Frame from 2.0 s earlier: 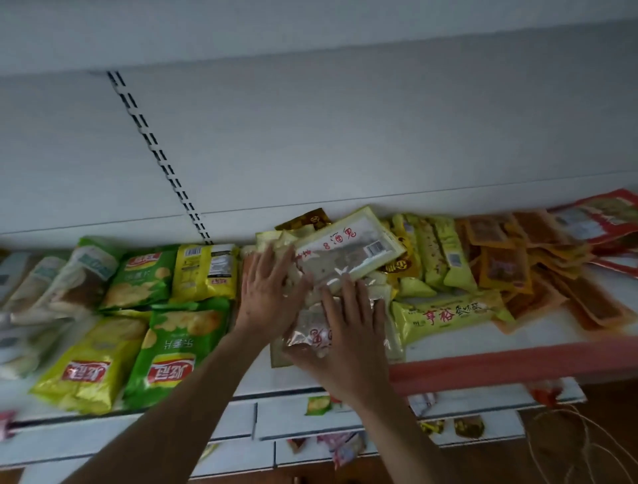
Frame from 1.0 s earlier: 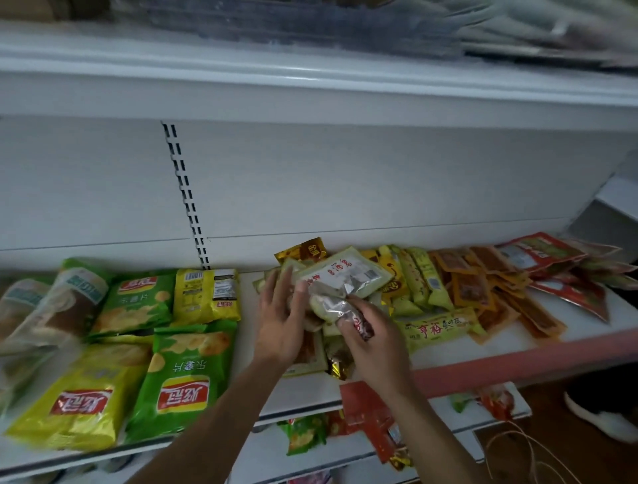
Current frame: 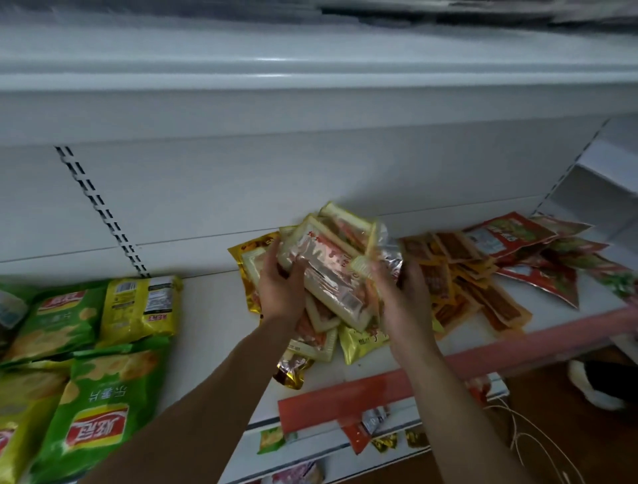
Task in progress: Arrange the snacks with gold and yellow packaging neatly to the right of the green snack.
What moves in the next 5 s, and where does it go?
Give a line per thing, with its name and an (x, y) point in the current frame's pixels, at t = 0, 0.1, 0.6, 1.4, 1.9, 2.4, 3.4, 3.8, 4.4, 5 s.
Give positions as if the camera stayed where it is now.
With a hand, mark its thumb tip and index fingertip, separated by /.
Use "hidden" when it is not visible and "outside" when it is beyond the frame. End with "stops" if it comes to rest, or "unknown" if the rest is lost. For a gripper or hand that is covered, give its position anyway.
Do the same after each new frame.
stack of pale-green-edged silver snack packets: (331, 267) (331, 259) (312, 255) (262, 247) (213, 265) (253, 275) (215, 298) (236, 293) (204, 299) (179, 287)
left hand: (302, 258)/(278, 234) (296, 258)/(272, 235) (296, 238)/(299, 241) (256, 271)/(270, 251) (199, 264)/(198, 249) (244, 295)/(243, 263) (216, 290)/(236, 292) (233, 296)/(251, 288) (199, 296)/(219, 290) (176, 287)/(189, 281)
right hand: (368, 262)/(375, 247) (351, 282)/(359, 262) (323, 310)/(317, 291) (280, 210)/(280, 228) (208, 257)/(256, 213) (279, 239)/(273, 260) (299, 290)/(303, 287) (282, 256)/(277, 261) (289, 282)/(301, 255) (263, 284)/(262, 282)

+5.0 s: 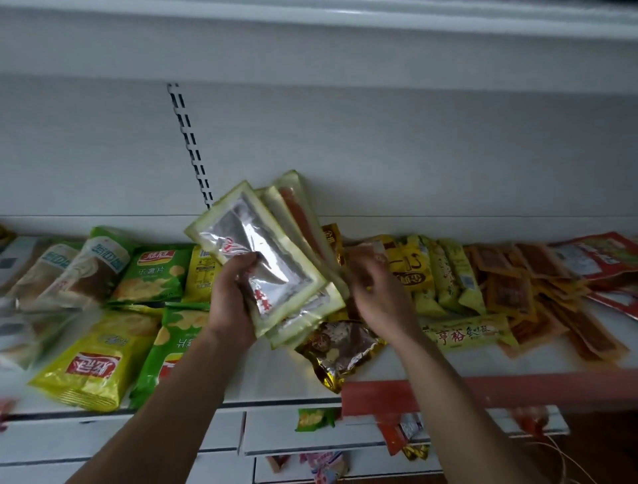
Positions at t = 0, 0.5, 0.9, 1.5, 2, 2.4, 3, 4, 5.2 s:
stack of pale-green-edged silver snack packets: (264, 259) (229, 259) (260, 284) (274, 268) (274, 280) (282, 286) (273, 289) (258, 286) (266, 283)
bunch of gold meat snack packets: (391, 264) (369, 273) (371, 270) (378, 271) (378, 271) (378, 271) (378, 271) (378, 271) (379, 263)
green potato chip bag: (171, 354) (171, 354) (171, 354) (171, 354) (171, 354) (167, 364) (187, 356) (181, 355) (181, 355)
left hand: (263, 258)/(273, 255) (224, 256)/(242, 252) (256, 275)/(266, 279) (276, 284)/(279, 261) (282, 276)/(251, 242) (248, 282)/(236, 248) (221, 287)/(220, 263) (260, 292)/(258, 266) (379, 310)/(390, 268)
right hand: (340, 269)/(337, 267) (289, 319)/(299, 289) (327, 279)/(325, 278) (285, 271)/(303, 241) (276, 260)/(299, 256) (279, 263)/(300, 266) (269, 267)/(299, 274) (286, 263)/(302, 254) (409, 262)/(409, 249)

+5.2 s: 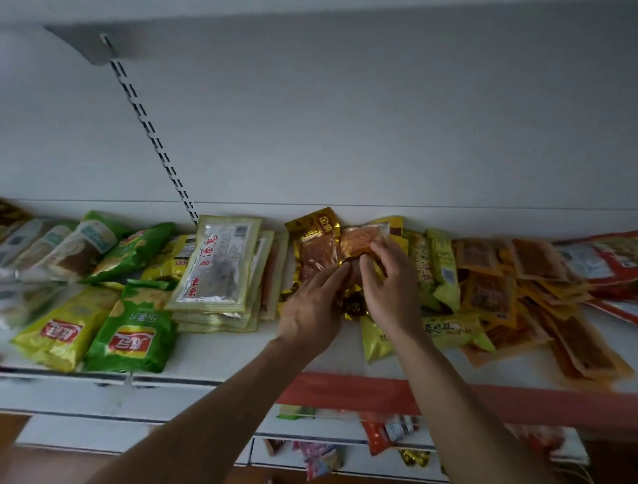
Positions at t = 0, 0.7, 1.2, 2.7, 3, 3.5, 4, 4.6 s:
bunch of gold meat snack packets: (344, 254) (363, 257) (354, 259) (375, 235) (346, 217) (394, 226) (408, 224) (372, 231)
left hand: (332, 302)/(348, 259) (361, 299)/(341, 245) (343, 277)/(337, 267) (377, 271)/(366, 229) (347, 260)/(339, 235) (328, 317)/(313, 277) (319, 264)/(319, 267) (344, 239)/(334, 242)
right hand: (365, 254)/(372, 241) (384, 249)/(401, 234) (377, 255)/(385, 240) (397, 213)/(392, 209) (361, 216)/(365, 218) (390, 231)/(391, 227) (410, 225)/(394, 229) (377, 233)/(364, 229)

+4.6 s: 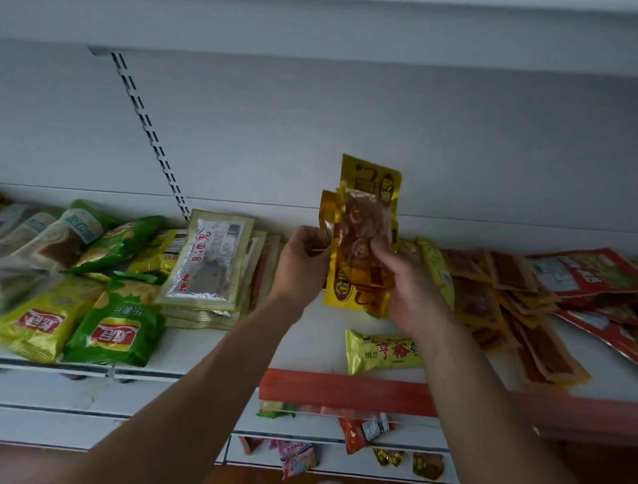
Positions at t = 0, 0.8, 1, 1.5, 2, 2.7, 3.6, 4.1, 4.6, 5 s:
bunch of gold meat snack packets: (362, 237) (406, 232) (403, 231) (376, 224) (395, 244) (381, 228) (327, 279) (332, 266) (296, 262) (294, 265)
left hand: (334, 243)/(326, 246) (313, 267)/(321, 253) (305, 254)/(313, 249) (315, 246)/(309, 249) (316, 281)/(325, 234) (329, 216)/(359, 226) (326, 313)/(314, 266) (320, 262)/(310, 237) (246, 251)/(241, 233) (244, 261)/(240, 239)
right hand: (367, 240)/(354, 235) (407, 240)/(392, 237) (410, 238)/(393, 236) (385, 225)/(362, 225) (405, 242)/(388, 240) (396, 231)/(391, 221) (310, 288)/(333, 257) (318, 253)/(323, 241) (277, 240)/(291, 246) (273, 243)/(311, 226)

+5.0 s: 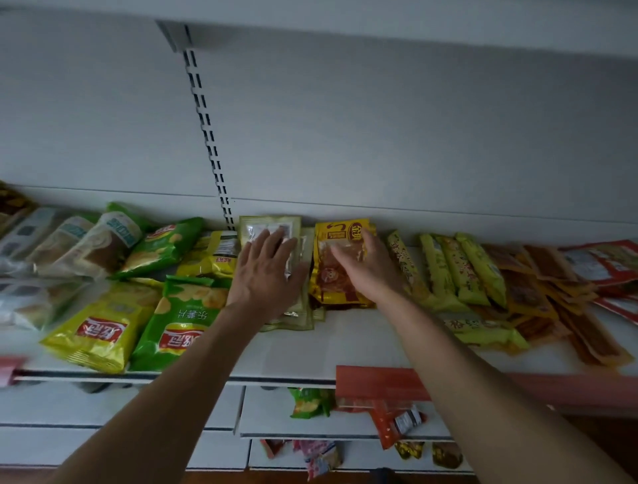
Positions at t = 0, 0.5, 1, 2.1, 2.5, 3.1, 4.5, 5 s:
yellow-green snack bar with red lettering: (474, 332) (474, 332) (474, 332) (474, 332) (485, 339) (496, 331) (422, 242) (420, 255)
bunch of yellow-green snack bars: (459, 269) (459, 269) (459, 269) (459, 269) (441, 260) (432, 269) stops
left hand: (304, 260)/(293, 239) (304, 260)/(296, 239) (298, 283)/(298, 255) (330, 261)/(329, 253) (459, 341)/(463, 305) (459, 341)/(470, 310) (440, 286)/(407, 251) (460, 319)/(426, 263)
right hand: (332, 242)/(361, 224) (318, 252)/(338, 234) (329, 259)/(343, 242) (366, 253)/(374, 254) (445, 268)/(459, 249) (458, 285)/(463, 267) (460, 283)/(463, 266) (447, 281)/(461, 268)

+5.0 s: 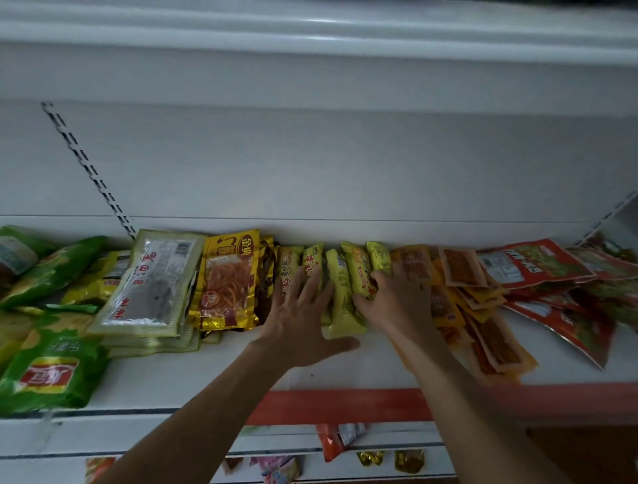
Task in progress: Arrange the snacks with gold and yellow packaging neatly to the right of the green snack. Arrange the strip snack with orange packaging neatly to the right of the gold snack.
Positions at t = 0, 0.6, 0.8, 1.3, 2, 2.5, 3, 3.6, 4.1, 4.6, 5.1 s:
bunch of yellow-green snack bars: (359, 277) (362, 276) (359, 259) (335, 251) (307, 269) (312, 273) (306, 269) (311, 267) stops
orange strip snack packets: (467, 304) (467, 304) (467, 304) (467, 304) (467, 304) (467, 304) (467, 304) (467, 304) (467, 304) (456, 293) (471, 302)
left hand: (355, 334)/(332, 275) (347, 303)/(333, 268) (363, 274)/(353, 254) (332, 257)/(333, 232) (292, 269)/(294, 241) (297, 275)/(298, 253) (298, 278)/(299, 258) (300, 270)/(298, 256) (369, 281)/(372, 262) (460, 342)/(434, 293) (424, 319)/(426, 297)
right hand: (353, 293)/(373, 278) (364, 281)/(371, 277) (364, 271)/(363, 259) (351, 263)/(340, 241) (319, 277)/(318, 256) (324, 266)/(334, 245) (311, 273)/(319, 245) (320, 267)/(327, 256) (416, 264)/(421, 255) (457, 312)/(461, 289) (470, 317)/(471, 302)

